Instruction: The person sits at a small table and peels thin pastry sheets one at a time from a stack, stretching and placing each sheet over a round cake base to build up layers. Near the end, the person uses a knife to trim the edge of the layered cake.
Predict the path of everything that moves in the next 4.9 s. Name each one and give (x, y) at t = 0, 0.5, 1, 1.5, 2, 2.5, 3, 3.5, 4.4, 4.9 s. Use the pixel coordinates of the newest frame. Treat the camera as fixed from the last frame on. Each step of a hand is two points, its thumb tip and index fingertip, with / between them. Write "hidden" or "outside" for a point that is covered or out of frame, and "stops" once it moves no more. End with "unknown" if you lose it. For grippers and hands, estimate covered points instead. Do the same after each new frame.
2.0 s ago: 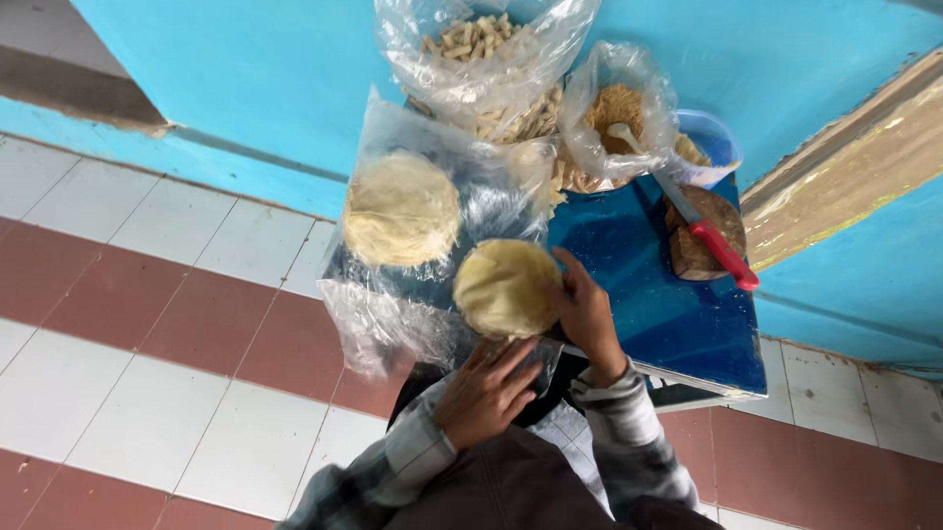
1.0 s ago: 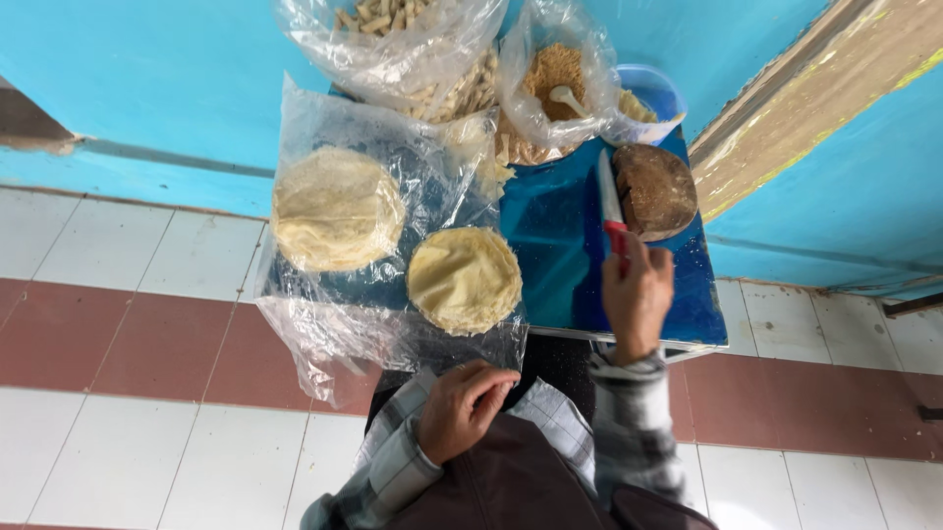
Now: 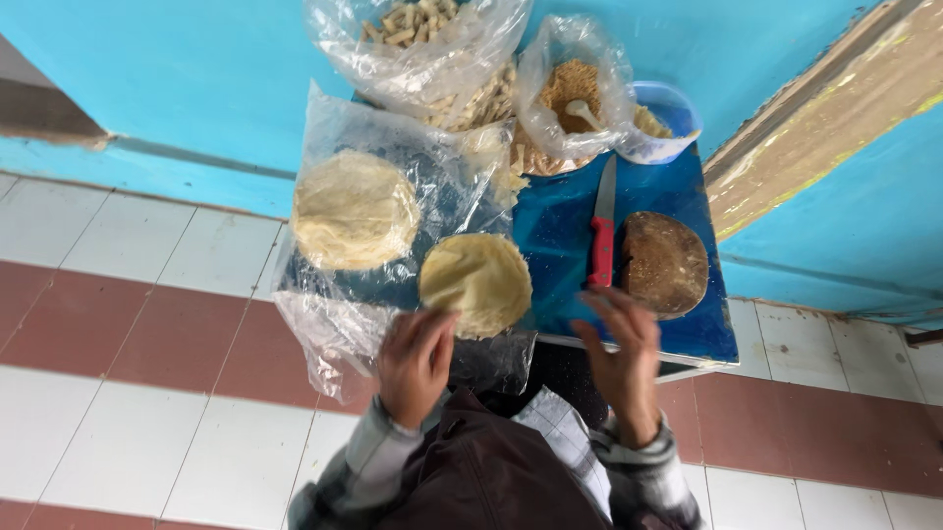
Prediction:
thin round pastry sheet: hidden (471, 278) (473, 274) (472, 272) (481, 279) (481, 278) (472, 269) (456, 245) (572, 324) (627, 337)
left hand: (460, 329)/(462, 315) (457, 322)/(455, 304) (471, 308)/(462, 302) (472, 283)/(471, 280) (474, 293)/(479, 286) (480, 302)/(483, 294) (452, 265)/(455, 266) (444, 218)/(446, 216) (593, 268)/(599, 269) (605, 344)/(607, 317)
right hand: (575, 322)/(585, 294) (484, 315)/(483, 301) (496, 300)/(492, 289) (494, 267)/(496, 254) (487, 301)/(499, 299) (486, 310)/(498, 301) (503, 308)/(511, 305) (507, 317)/(516, 315) (655, 300)/(593, 263) (655, 321)/(651, 314)

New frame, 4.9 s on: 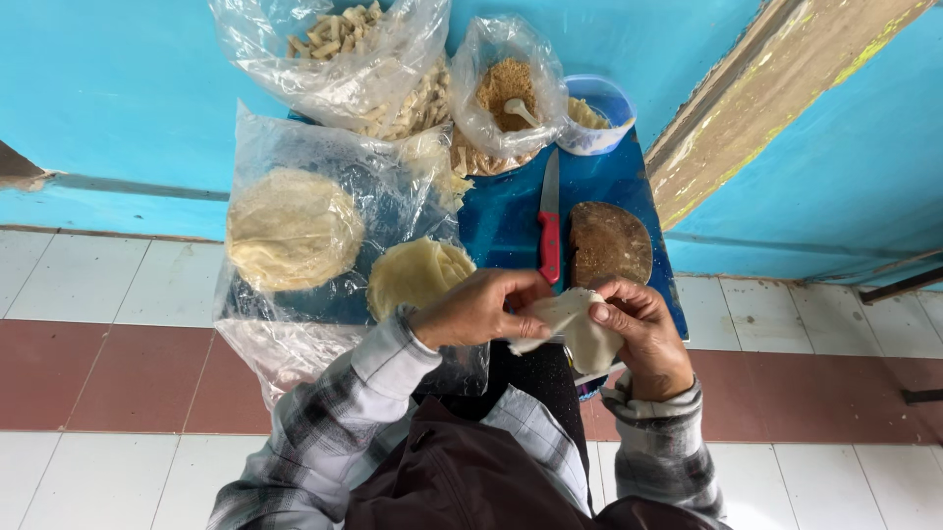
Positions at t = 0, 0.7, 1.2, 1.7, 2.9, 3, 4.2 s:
thin round pastry sheet: (573, 325) (602, 290) (613, 234) (609, 249) stops
thin round pastry sheet: hidden hidden hidden hidden (420, 284) (422, 285) (359, 204)
left hand: (549, 335)/(550, 308) (579, 266)/(584, 258) (582, 249)/(596, 256) (547, 283)/(567, 280) (431, 309)/(426, 308) (431, 293)/(423, 292) (363, 170)/(361, 158)
right hand: (598, 307)/(595, 301) (655, 279)/(654, 271) (646, 270)/(647, 264) (686, 295)/(674, 282) (457, 311)/(446, 297) (448, 299)/(442, 285) (440, 321)/(434, 299)

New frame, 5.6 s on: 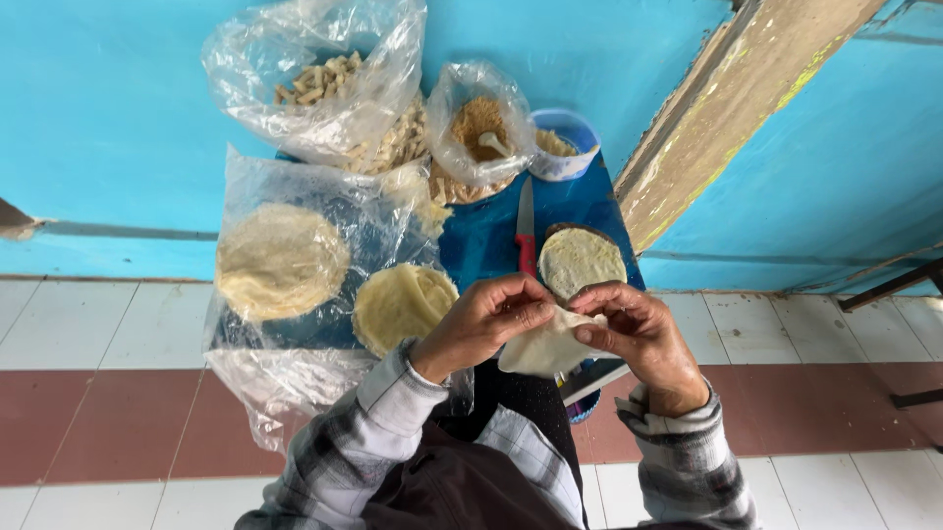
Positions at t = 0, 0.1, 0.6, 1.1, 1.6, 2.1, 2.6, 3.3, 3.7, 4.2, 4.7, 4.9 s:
thin round pastry sheet: (550, 342) (544, 341) (613, 205) (587, 259) stops
thin round pastry sheet: hidden hidden hidden hidden hidden hidden hidden (400, 299) (403, 298) (376, 277) (343, 217) (417, 263)
left hand: (550, 312)/(551, 312) (545, 311)/(547, 309) (611, 210)/(613, 209) (572, 280)/(574, 283) (558, 297)/(568, 297) (539, 307)/(558, 295) (367, 351)/(369, 340) (428, 345)/(421, 329) (414, 319)/(406, 318) (351, 250)/(350, 253) (352, 176)/(349, 177) (430, 214)/(428, 212)
right hand: (582, 334)/(579, 305) (583, 325)/(579, 301) (633, 221)/(629, 207) (608, 290)/(603, 287) (610, 310)/(594, 295) (618, 302)/(611, 293) (414, 347)/(408, 326) (449, 302)/(446, 291) (430, 301)/(430, 290) (425, 330)/(424, 317) (434, 319)/(430, 285) (478, 270)/(467, 220)

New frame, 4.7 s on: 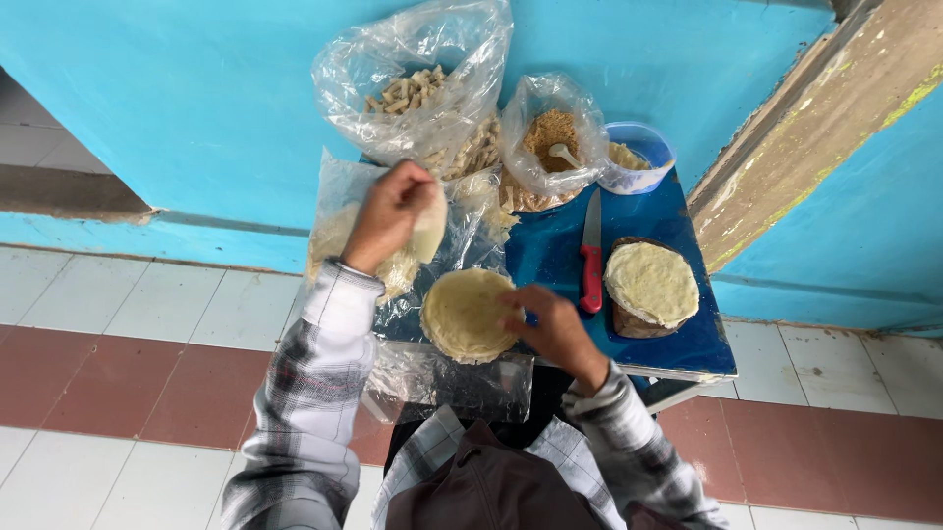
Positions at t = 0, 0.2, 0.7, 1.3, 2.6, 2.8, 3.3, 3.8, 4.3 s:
thin round pastry sheet: (424, 224) (493, 272) (637, 316) (696, 212) (655, 273) stops
left hand: (436, 186)/(433, 187) (509, 226)/(507, 224) (625, 293)/(630, 280) (679, 229)/(678, 217) (583, 307)/(590, 289) (487, 324)/(492, 307) (466, 346)/(462, 337) (470, 326)/(466, 323) (455, 329)/(448, 318)
right hand: (501, 328)/(498, 294) (552, 284)/(543, 234) (666, 319)/(657, 316) (717, 241)/(718, 232) (696, 324)/(683, 300) (655, 314)/(661, 297) (486, 344)/(484, 333) (478, 330)/(478, 311) (477, 315)/(478, 306)

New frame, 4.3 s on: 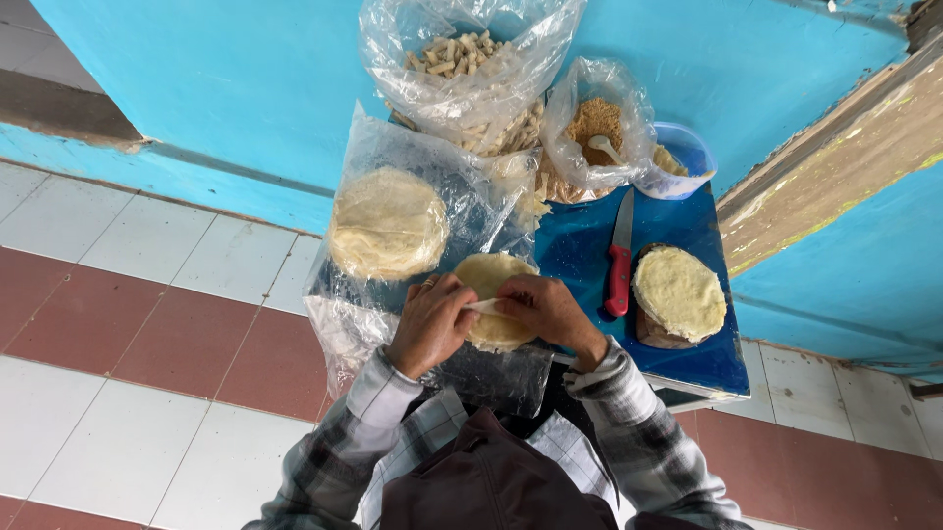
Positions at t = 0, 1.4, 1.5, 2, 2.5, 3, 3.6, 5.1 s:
thin round pastry sheet: (494, 293) (547, 246) (560, 242) (694, 298) (721, 250) (694, 279) (691, 289) (683, 287)
left hand: (475, 318)/(470, 307) (469, 306)/(480, 241) (488, 289)/(498, 226) (679, 277)/(674, 265) (710, 253)/(709, 248) (659, 298)/(664, 300) (648, 310)/(648, 309) (478, 331)/(484, 319)
right hand: (499, 307)/(500, 297) (566, 213)/(558, 207) (584, 213)/(577, 204) (705, 287)/(705, 282) (733, 271)/(737, 260) (716, 322)/(709, 303) (709, 349)/(704, 315) (506, 305)/(505, 300)

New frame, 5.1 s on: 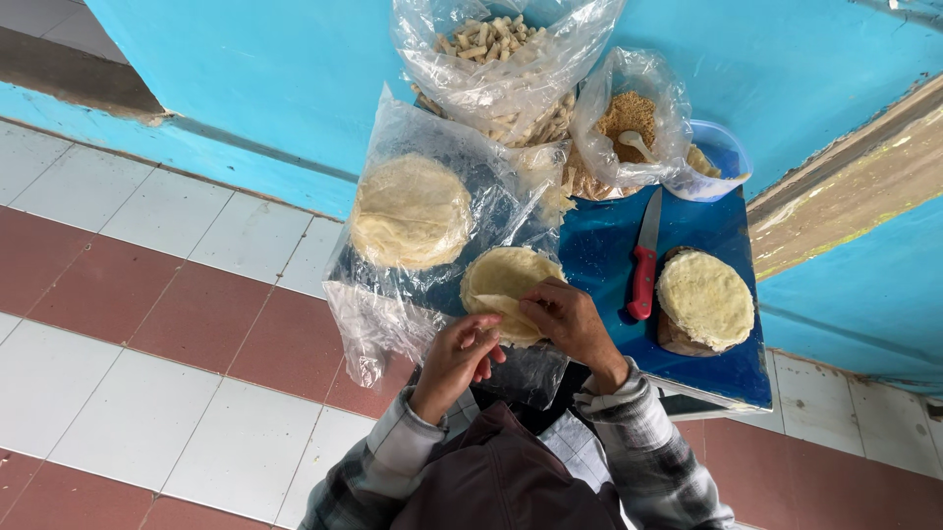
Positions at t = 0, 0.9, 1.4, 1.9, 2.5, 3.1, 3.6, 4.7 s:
left hand: (494, 331)/(500, 319) (484, 315)/(496, 310) (514, 336)/(510, 329) (556, 314)/(551, 307) (540, 319)/(535, 318) (543, 333)/(532, 325) (537, 315)/(528, 315) (526, 296)/(524, 293)
right hand: (524, 307)/(523, 302) (510, 313)/(505, 304) (583, 315)/(584, 300) (576, 323)/(575, 311) (572, 325)/(574, 311) (565, 338)/(566, 321) (556, 343)/(554, 328) (545, 335)/(545, 316)

